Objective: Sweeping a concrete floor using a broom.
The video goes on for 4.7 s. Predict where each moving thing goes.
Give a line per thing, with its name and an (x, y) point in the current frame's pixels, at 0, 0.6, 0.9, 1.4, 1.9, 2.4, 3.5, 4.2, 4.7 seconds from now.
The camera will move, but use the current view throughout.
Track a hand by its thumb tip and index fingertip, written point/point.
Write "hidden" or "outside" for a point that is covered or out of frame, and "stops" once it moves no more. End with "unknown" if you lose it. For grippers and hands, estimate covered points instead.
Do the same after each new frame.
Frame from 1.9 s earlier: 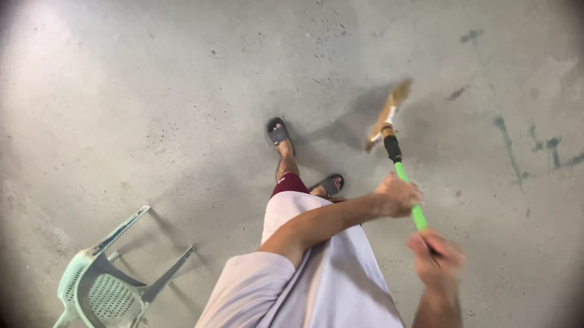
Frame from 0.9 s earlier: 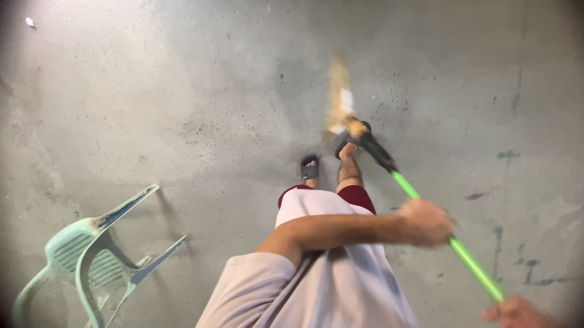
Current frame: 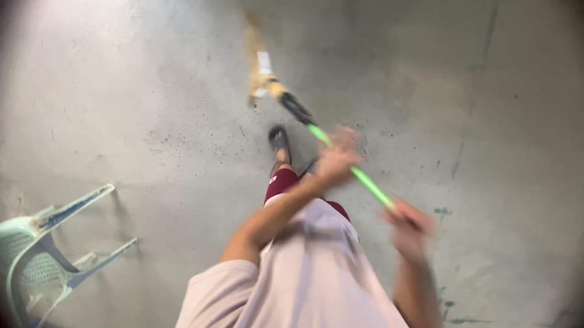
straw broom with green handle: (309, 125) (287, 69) (168, 10) (351, 37) outside outside outside outside outside
left hand: (350, 164)/(357, 157) (304, 111)/(304, 112) (211, 52)/(208, 43) (395, 71)/(397, 71) (321, 29)/(323, 27) outside outside outside outside
right hand: (395, 215)/(391, 214) (302, 121)/(301, 122) (198, 36)/(201, 46) (471, 115)/(465, 121) (335, 4)/(333, 8) outside outside outside outside

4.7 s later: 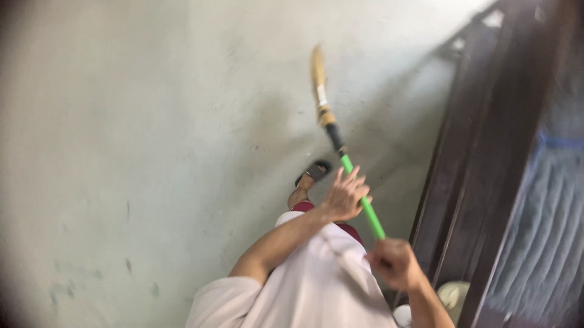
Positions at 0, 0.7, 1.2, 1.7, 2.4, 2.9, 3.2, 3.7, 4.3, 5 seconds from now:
straw broom with green handle: (342, 154) (211, 204) (276, 95) (191, 169) (337, 11) (211, 13) (167, 40) outside outside outside
left hand: (368, 198)/(362, 191) (231, 193)/(237, 192) (311, 124)/(308, 116) (231, 173)/(233, 179) (376, 37)/(366, 42) (254, 54)/(249, 55) (212, 62)/(203, 67) outside outside outside
right hand: (366, 252)/(375, 257) (240, 207)/(239, 205) (257, 161)/(261, 161) (218, 183)/(225, 182) (345, 28)/(346, 30) (233, 32)/(246, 31) (187, 21)/(194, 28) outside outside outside

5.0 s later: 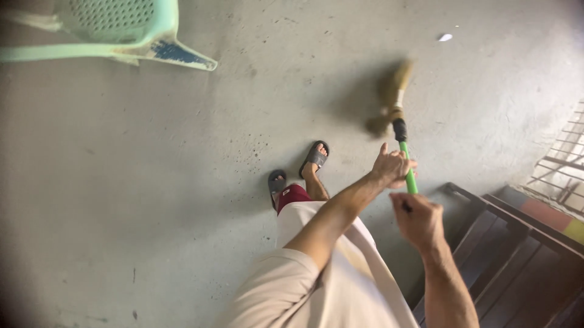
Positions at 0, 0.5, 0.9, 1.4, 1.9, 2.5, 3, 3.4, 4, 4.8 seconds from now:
straw broom with green handle: (402, 141) (297, 108) (265, 78) (334, 49) (252, 12) (495, 51) outside outside outside outside
left hand: (416, 176)/(407, 170) (337, 151)/(325, 151) (305, 101)/(298, 101) (347, 111)/(338, 108) (288, 57)/(270, 55) (472, 111)/(456, 102) outside outside outside (548, 26)/(539, 17)
right hand: (396, 198)/(396, 202) (349, 201)/(354, 205) (301, 100)/(303, 103) (315, 137)/(323, 142) (286, 51)/(289, 55) (492, 85)/(495, 96) outside outside outside outside

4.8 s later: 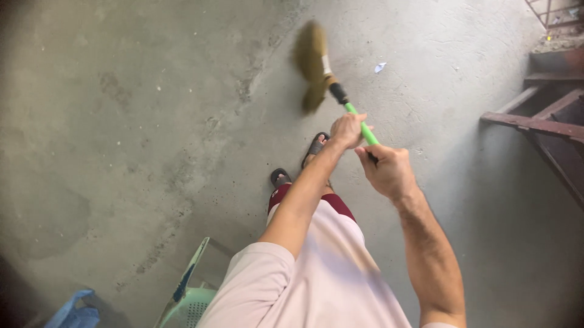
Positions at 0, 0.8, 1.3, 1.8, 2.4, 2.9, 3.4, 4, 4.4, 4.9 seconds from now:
straw broom with green handle: (346, 103) (272, 98) (431, 9) (302, 227) (355, 80) (352, 120) (328, 237) (393, 185) (363, 300) (437, 153)
left hand: (371, 129)/(360, 127) (284, 111)/(275, 118) (395, 71)/(396, 55) (266, 275)/(267, 272) (301, 90)/(304, 95) (290, 157)/(291, 157) (282, 236)/(285, 235) (339, 207)/(342, 203) (317, 318)/(319, 305) (385, 172)/(383, 163)
right hand: (357, 153)/(360, 159) (284, 123)/(288, 127) (356, 80)/(360, 93) (230, 299)/(229, 305) (305, 85)/(298, 87) (257, 221)/(260, 219) (276, 267)/(276, 262) (340, 271)/(340, 268) outside (399, 211)/(390, 205)

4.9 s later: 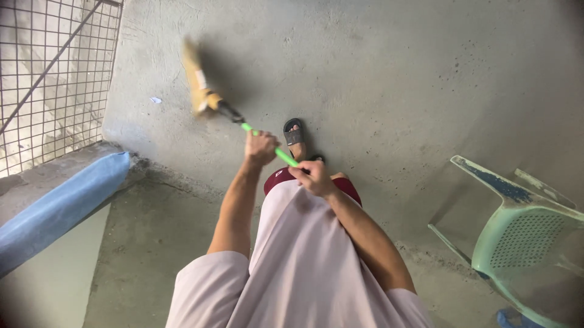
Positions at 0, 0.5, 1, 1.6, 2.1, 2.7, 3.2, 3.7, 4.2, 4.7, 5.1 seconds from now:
straw broom with green handle: (243, 124) (365, 90) outside outside outside outside hidden outside outside outside outside
left hand: (283, 145)/(277, 146) (430, 141)/(439, 128) (410, 38)/(412, 28) outside outside outside outside outside outside outside outside
right hand: (295, 170)/(295, 173) (511, 213)/(509, 205) (427, 35)/(423, 43) outside outside outside unknown

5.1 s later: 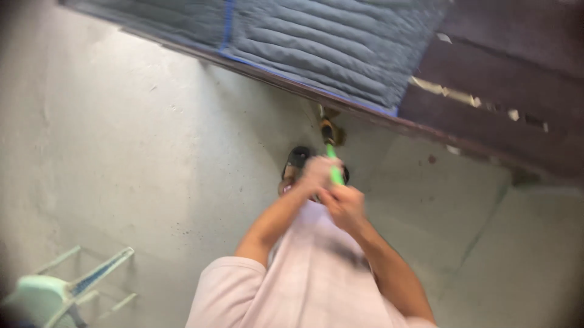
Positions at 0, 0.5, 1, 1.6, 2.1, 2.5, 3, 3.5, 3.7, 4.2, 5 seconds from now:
straw broom with green handle: (329, 144) (354, 173) (180, 112) (155, 213) (116, 113) (37, 45) (40, 153) outside outside outside outside
left hand: (341, 172)/(338, 172) (359, 203)/(363, 200) (221, 129)/(218, 128) (195, 193)/(198, 199) (141, 100)/(149, 97) (91, 47)/(97, 52) (77, 131)/(80, 138) (36, 42)/(42, 43) outside/(5, 65) (30, 121)/(33, 129) outside
right hand: (323, 195)/(330, 206) (357, 203)/(353, 205) (186, 146)/(193, 152) (149, 204)/(159, 191) (107, 102)/(113, 106) (28, 79)/(29, 67) (32, 128)/(42, 121) outside outside outside outside

